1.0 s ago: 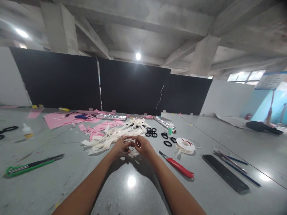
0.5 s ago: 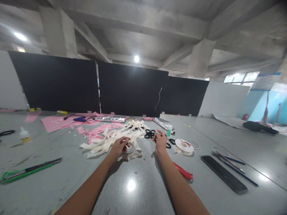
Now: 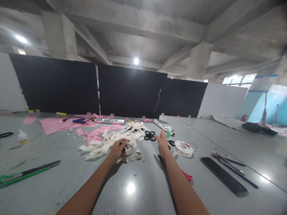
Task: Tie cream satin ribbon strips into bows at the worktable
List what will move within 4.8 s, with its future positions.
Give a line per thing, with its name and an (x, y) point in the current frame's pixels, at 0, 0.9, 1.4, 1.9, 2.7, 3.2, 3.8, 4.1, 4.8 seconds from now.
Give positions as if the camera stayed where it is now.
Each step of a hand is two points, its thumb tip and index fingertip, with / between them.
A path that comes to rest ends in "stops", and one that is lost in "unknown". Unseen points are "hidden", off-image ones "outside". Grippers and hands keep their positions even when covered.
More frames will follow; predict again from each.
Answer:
cream satin ribbon strip: (134, 155) (134, 157) (134, 143) (133, 147) (126, 155) (133, 150) (132, 147) (132, 149) (133, 151)
left hand: (128, 141)/(129, 142) (133, 157)/(132, 156) (126, 143)/(125, 145) (128, 148)/(128, 147) (128, 145)/(131, 144) (131, 145)/(128, 150) (129, 141)/(126, 147) (128, 141)/(125, 146) (131, 144)/(129, 149)
right hand: (155, 136)/(160, 129) (138, 156)/(135, 154) (142, 143)/(142, 144) (139, 143)/(137, 138) (126, 155)/(126, 157) (134, 150)/(135, 149) (135, 150)/(137, 151) (138, 156)/(135, 155) (132, 150)/(130, 148)

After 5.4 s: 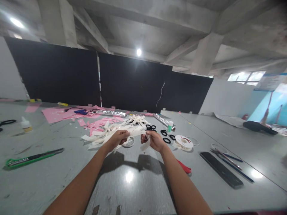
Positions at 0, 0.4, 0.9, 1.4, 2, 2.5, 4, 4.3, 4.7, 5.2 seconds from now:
cream satin ribbon strip: (136, 133) (134, 135) (134, 131) (132, 131) (131, 146) (133, 135) (132, 135) (135, 133) stops
left hand: (131, 133)/(125, 138) (127, 129)/(123, 136) (128, 130)/(129, 134) (122, 128)/(122, 130) (126, 128)/(127, 132) (128, 129)/(127, 133) unknown
right hand: (146, 133)/(144, 137) (144, 141)/(139, 141) (147, 128)/(144, 132) (143, 130)/(141, 132) (133, 142)/(130, 150) (145, 128)/(140, 130) (139, 131)/(136, 133) (140, 130)/(139, 131) (139, 130)/(140, 128) (135, 133)/(135, 133)

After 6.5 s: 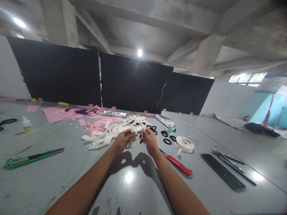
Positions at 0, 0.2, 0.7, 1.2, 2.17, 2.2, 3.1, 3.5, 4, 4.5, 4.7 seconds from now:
cream satin ribbon strip: (137, 132) (136, 135) (133, 134) (132, 135) (134, 139) (134, 139) (135, 138) stops
left hand: (135, 134)/(135, 132) (132, 131)/(134, 133) (135, 133)/(132, 135) (134, 140)/(133, 125) (134, 138)/(136, 128) (134, 138)/(135, 128) (131, 133)/(132, 133) (132, 134)/(133, 134) (134, 134)/(135, 136) (136, 135)/(136, 136) (136, 135)/(135, 137)
right hand: (142, 129)/(141, 132) (144, 128)/(143, 133) (135, 136)/(132, 136) (134, 136)/(131, 135) (135, 136)/(135, 140) (135, 135)/(135, 140) (137, 134)/(135, 135) (138, 133)/(136, 133) (136, 135)/(135, 134) stops

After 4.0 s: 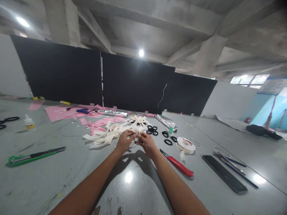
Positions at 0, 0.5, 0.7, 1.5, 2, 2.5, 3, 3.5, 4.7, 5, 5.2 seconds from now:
left hand: (135, 134)/(136, 136) (138, 135)/(137, 136) (138, 135)/(136, 137) (137, 135)/(135, 137) (135, 132)/(131, 135) (132, 129)/(130, 132) (137, 135)/(136, 140) (133, 131)/(132, 136) (137, 133)/(135, 137) stops
right hand: (137, 135)/(136, 134) (138, 136)/(138, 133) (138, 137)/(137, 134) (138, 134)/(140, 132) (142, 131)/(141, 131) (137, 134)/(138, 131) (141, 132)/(141, 134) (139, 133)/(140, 130) (144, 132)/(143, 135) (142, 133)/(141, 134) (138, 135)/(139, 133)

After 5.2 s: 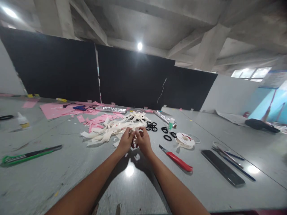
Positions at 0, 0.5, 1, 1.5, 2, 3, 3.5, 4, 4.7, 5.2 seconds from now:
left hand: (136, 131)/(134, 133) (135, 129)/(133, 130) (137, 133)/(134, 134) (133, 129)/(130, 132) (137, 133)/(135, 136) (130, 127)/(129, 130) (134, 130)/(131, 133) (132, 129)/(129, 133) (135, 130)/(132, 133) (135, 131)/(132, 133)

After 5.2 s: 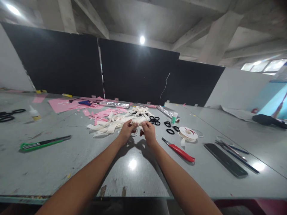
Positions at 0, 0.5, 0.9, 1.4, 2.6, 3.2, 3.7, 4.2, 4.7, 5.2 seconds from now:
left hand: (139, 123)/(135, 125) (137, 122)/(136, 125) (137, 121)/(136, 125) (134, 118)/(131, 123) (141, 127)/(138, 121) (141, 128)/(138, 120) (136, 122)/(133, 126) (136, 121)/(134, 125) (138, 122)/(136, 127) (136, 123)/(136, 122)
right hand: (143, 122)/(142, 126) (140, 123)/(140, 126) (141, 122)/(141, 123) (145, 120)/(145, 124) (142, 122)/(141, 124) (141, 124)/(141, 126) (139, 126)/(138, 125) (143, 122)/(142, 122) (137, 125)/(137, 125) (140, 123)/(140, 125)

